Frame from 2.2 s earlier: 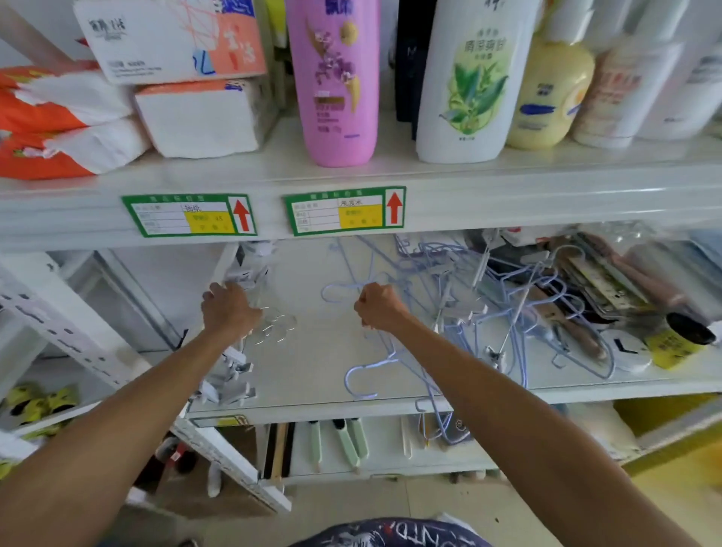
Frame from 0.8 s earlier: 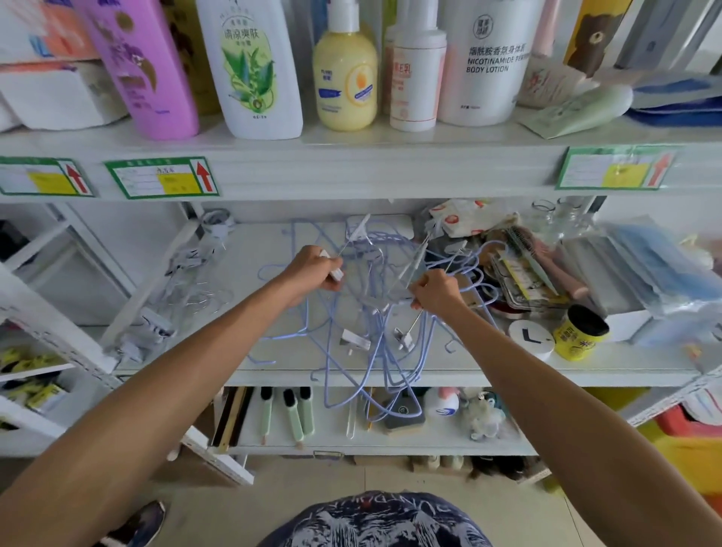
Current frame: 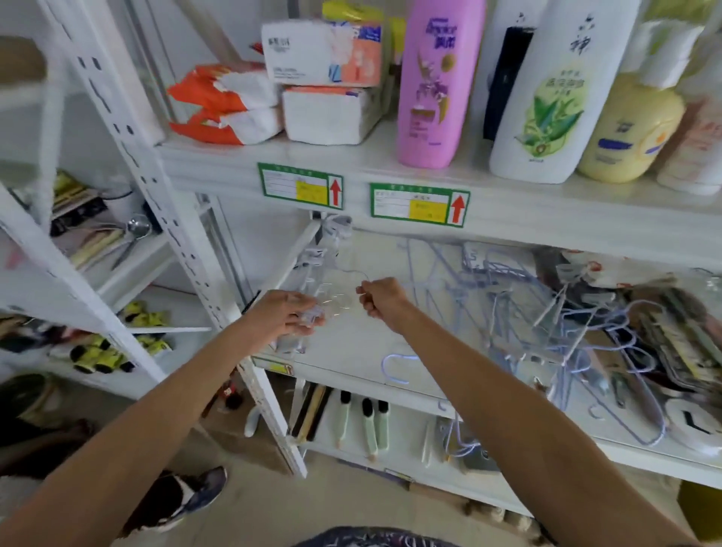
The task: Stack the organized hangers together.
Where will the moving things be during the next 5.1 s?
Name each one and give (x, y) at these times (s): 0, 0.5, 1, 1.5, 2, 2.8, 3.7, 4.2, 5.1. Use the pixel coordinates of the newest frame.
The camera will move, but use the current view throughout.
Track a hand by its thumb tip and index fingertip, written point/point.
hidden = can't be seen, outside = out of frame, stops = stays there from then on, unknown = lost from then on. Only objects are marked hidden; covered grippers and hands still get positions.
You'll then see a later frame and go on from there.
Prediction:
metal clip hanger: (552, 308) (552, 308) (552, 308) (552, 308) (552, 308) (552, 308) (552, 308) (552, 308) (533, 321)
left hand: (315, 304)/(316, 307) (296, 290)/(287, 289) (303, 297)/(293, 299) (299, 303)/(297, 297) (320, 304)/(295, 288) (314, 310)/(307, 301) (310, 313)/(295, 289) (321, 314)/(309, 292) (505, 369)/(494, 357)
right hand: (365, 286)/(359, 294) (352, 306)/(343, 304) (346, 310)/(338, 306) (341, 285)/(341, 284) (337, 286)/(337, 273) (311, 321)/(329, 290) (334, 311)/(348, 281) (398, 316)/(405, 290) (547, 340)/(558, 339)

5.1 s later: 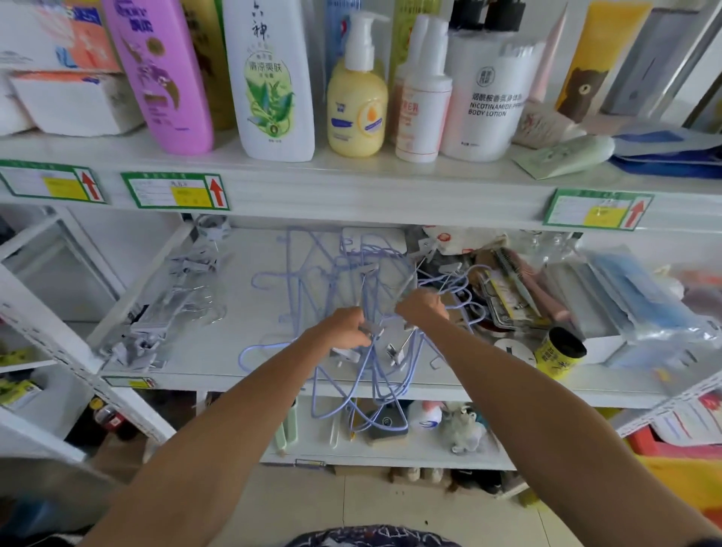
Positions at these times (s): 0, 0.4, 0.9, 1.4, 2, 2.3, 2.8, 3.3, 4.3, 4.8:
metal clip hanger: (398, 293) (395, 295) (391, 293) (392, 281) (391, 286) (396, 296) (364, 305) (364, 298) (376, 283) (379, 290)
metal clip hanger: (415, 303) (415, 303) (410, 293) (408, 288) (412, 283) (414, 287) (412, 284) hidden hidden (404, 296)
left hand: (365, 341)/(359, 332) (365, 329)/(358, 324) (364, 321)/(366, 329) (360, 319)/(359, 330) (372, 316)/(368, 324) (366, 323)/(376, 323) (338, 326)/(327, 318) (324, 330)/(332, 323) (335, 312)/(329, 308) (373, 290)/(353, 288)
right hand: (402, 308)/(414, 306) (418, 304)/(417, 304) (412, 308)/(404, 321) (405, 293)/(401, 294) (410, 304)/(416, 310) (390, 302)/(397, 316) (387, 303)/(389, 308) (389, 283)/(389, 283) (402, 271)/(394, 275) (393, 273)/(391, 275)

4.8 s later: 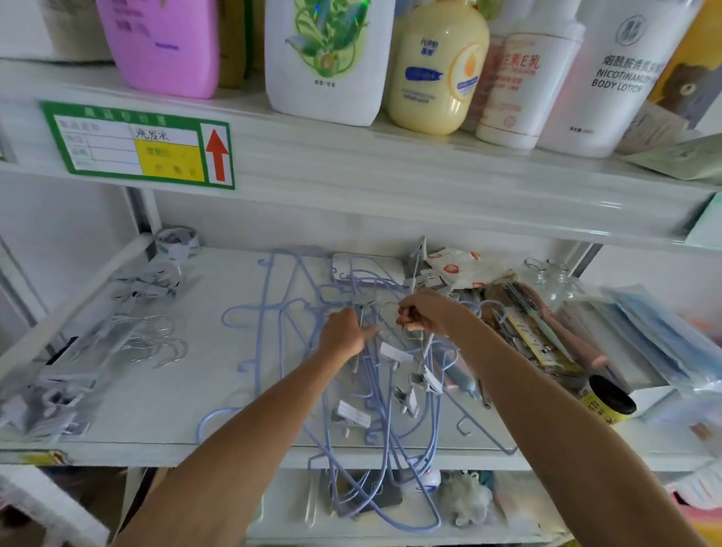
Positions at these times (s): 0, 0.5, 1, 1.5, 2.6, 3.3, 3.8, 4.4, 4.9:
metal clip hanger: (379, 327) (388, 333) (379, 324) (385, 320) (334, 290) (124, 301) (107, 325) (120, 327) (123, 332)
left hand: (377, 327)/(351, 324) (405, 334)/(350, 307) (369, 328)/(362, 318) (383, 336)/(367, 319) (321, 271)/(337, 288) (145, 292)/(146, 273) (97, 296)/(92, 304) (110, 318)/(104, 316) (114, 324)/(94, 323)
right hand: (402, 308)/(402, 310) (407, 316)/(408, 322) (400, 308)/(398, 312) (403, 309)/(403, 315) (339, 280)/(329, 296) (183, 270)/(147, 307) (156, 308)/(159, 313) (177, 327)/(180, 326) (212, 337)/(203, 340)

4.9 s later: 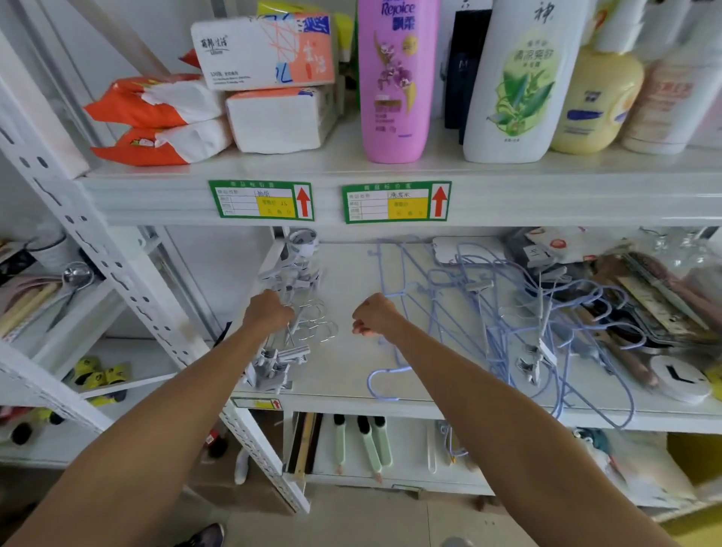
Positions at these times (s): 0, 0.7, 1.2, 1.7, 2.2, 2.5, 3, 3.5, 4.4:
metal clip hanger: (545, 318) (545, 318) (557, 313) (540, 283) (469, 299) (387, 315) (325, 341) (288, 309) (293, 317)
left hand: (292, 313)/(278, 313) (381, 331)/(378, 338) (456, 348)/(449, 337) (466, 346)/(462, 345) (407, 300)/(410, 310) (373, 304)/(395, 307) (335, 332)/(341, 334) (293, 297)/(292, 301) (299, 323)/(286, 329)
right hand: (361, 319)/(358, 322) (487, 295)/(486, 296) (533, 344)/(543, 343) (532, 315)/(530, 317) (467, 330)/(476, 333) (400, 349)/(397, 349) (362, 326)/(354, 339) (389, 312)/(382, 314) (352, 345)/(345, 349)

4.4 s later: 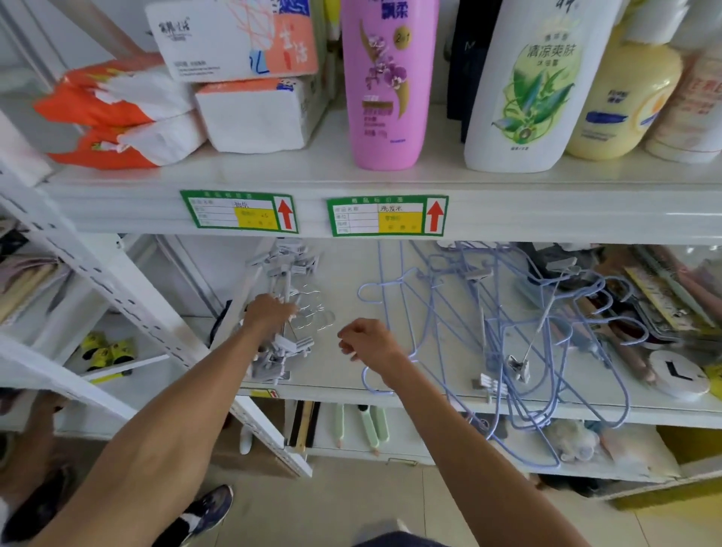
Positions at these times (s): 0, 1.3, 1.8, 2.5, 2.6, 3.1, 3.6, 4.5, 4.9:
metal clip hanger: (287, 307) (288, 322) (298, 326) (289, 307) (289, 305) (278, 305) (279, 304) (288, 300) (288, 300)
left hand: (293, 312)/(280, 317) (297, 302)/(278, 302) (301, 302)/(266, 285) (306, 311)/(272, 296) (305, 317)/(271, 298) (284, 316)/(277, 316) (289, 323)/(276, 319) (423, 306)/(412, 294) (493, 353)/(476, 352)
right hand: (345, 339)/(338, 342) (330, 312)/(323, 305) (309, 340)/(322, 337) (295, 339)/(293, 345) (286, 330)/(286, 336) (293, 342)/(289, 348) (290, 333)/(287, 347) (518, 331)/(523, 325) (540, 350)/(541, 340)

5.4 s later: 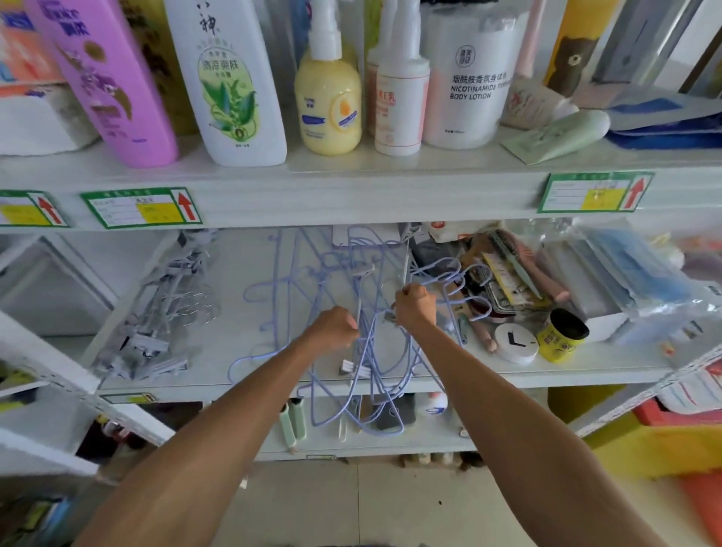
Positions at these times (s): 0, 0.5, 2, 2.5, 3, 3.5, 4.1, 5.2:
metal clip hanger: (407, 276) (408, 269) (267, 299) (146, 304) (159, 302) stops
left hand: (351, 335)/(350, 344) (335, 334)/(340, 337) (275, 277)/(279, 292) (153, 278)/(150, 284) (175, 292)/(162, 294) (173, 299)/(159, 298) (157, 289)/(143, 305) (160, 269)/(147, 272)
right hand: (400, 295)/(396, 303) (396, 292)/(392, 296) (273, 298)/(261, 317) (184, 291)/(176, 295) (201, 310)/(200, 318) (217, 312)/(217, 323) (200, 348)/(209, 349) (201, 344)/(201, 344)

